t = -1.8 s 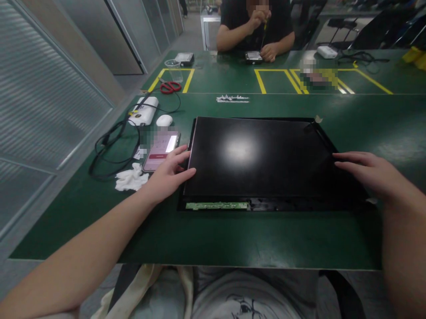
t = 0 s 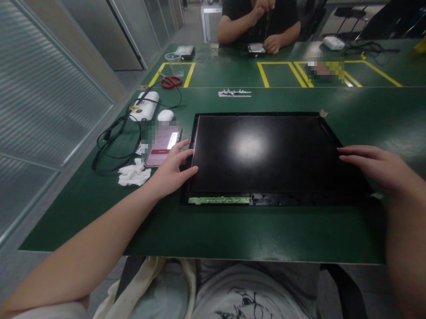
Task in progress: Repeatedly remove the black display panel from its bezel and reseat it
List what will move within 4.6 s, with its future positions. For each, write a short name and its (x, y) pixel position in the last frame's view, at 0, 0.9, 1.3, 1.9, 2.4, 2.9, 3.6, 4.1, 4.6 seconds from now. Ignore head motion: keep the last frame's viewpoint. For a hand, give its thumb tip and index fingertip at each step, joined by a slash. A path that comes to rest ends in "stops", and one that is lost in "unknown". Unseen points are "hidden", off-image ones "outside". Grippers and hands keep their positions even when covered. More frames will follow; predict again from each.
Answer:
right hand: (338, 158)/(336, 153) (339, 157)/(336, 152) (339, 157)/(336, 153) (343, 162)/(336, 152) (338, 161)/(333, 151) (334, 160)/(331, 151) (330, 159)/(327, 151) stops

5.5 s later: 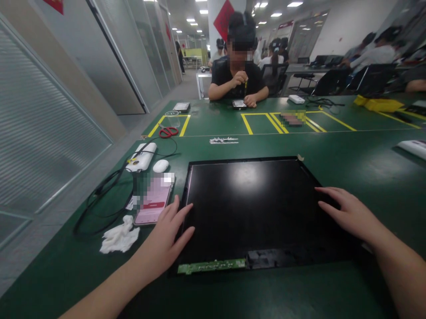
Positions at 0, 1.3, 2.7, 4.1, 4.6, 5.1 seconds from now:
black display panel: (252, 202) (250, 202) (249, 197) (248, 198) (251, 195) (255, 191)
left hand: (188, 226)/(191, 206) (186, 213)/(174, 189) unknown
right hand: (318, 199)/(313, 191) (316, 199)/(311, 192) (312, 199)/(309, 192) (314, 198)/(310, 187) (318, 193)/(319, 185) (340, 186)/(335, 185)

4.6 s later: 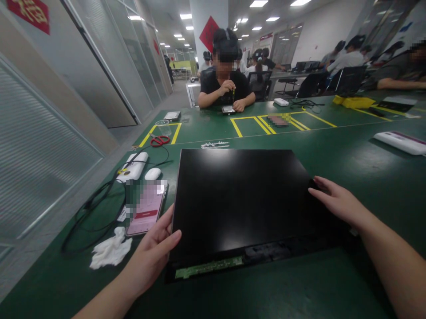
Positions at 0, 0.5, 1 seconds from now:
black display panel: (244, 195) (246, 190) (262, 183)
left hand: (182, 225)/(183, 198) (173, 222)/(169, 194) (165, 221)/(175, 200)
right hand: (307, 187)/(308, 179) (325, 178)/(321, 178) (371, 171)/(344, 172)

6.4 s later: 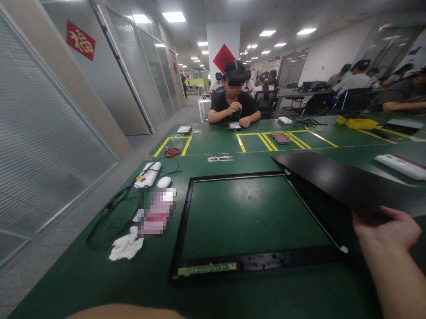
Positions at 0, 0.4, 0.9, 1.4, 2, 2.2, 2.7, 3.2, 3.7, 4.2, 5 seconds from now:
black display panel: (349, 182) (350, 185) (348, 183) (299, 166) (257, 196) (253, 198) (239, 215) (232, 217) (234, 216) (240, 212) (239, 212)
right hand: (379, 208)/(388, 203) (381, 206)/(390, 202) (383, 204)/(397, 203) (366, 194)/(359, 189) (327, 200)/(319, 196) (322, 200)/(317, 195) (312, 211)/(307, 199) (307, 210)/(304, 199) (313, 204)/(314, 196) stops

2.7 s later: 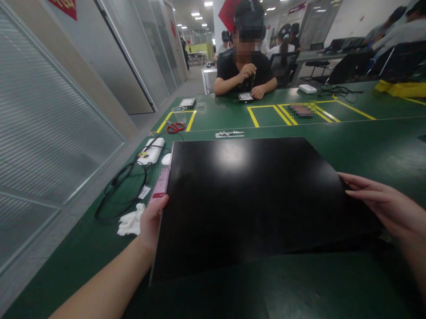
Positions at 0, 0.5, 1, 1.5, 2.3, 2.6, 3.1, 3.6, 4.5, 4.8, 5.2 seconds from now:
left hand: (165, 198)/(178, 188) (164, 191)/(180, 183) (169, 192)/(180, 179) (183, 188)/(183, 173) (181, 189)/(185, 173) (177, 192)/(179, 173) (190, 192)/(191, 177) (196, 192)/(190, 182) (201, 192)/(195, 182) (201, 193)/(195, 181) (200, 196)/(193, 182)
right hand: (342, 193)/(335, 179) (336, 191)/(332, 179) (345, 185)/(345, 176) (346, 186)/(346, 176) (346, 185)/(346, 176) (345, 186)/(344, 177) (349, 186)/(348, 178) (347, 186)/(345, 180) (348, 187)/(344, 185) stops

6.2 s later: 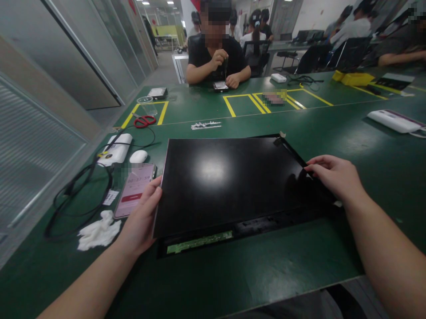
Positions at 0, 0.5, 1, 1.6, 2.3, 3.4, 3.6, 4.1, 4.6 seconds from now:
left hand: (169, 187)/(167, 176) (166, 185)/(169, 177) (168, 187)/(169, 178) (171, 190)/(168, 180) (180, 201)/(178, 186) (177, 202)/(178, 187) stops

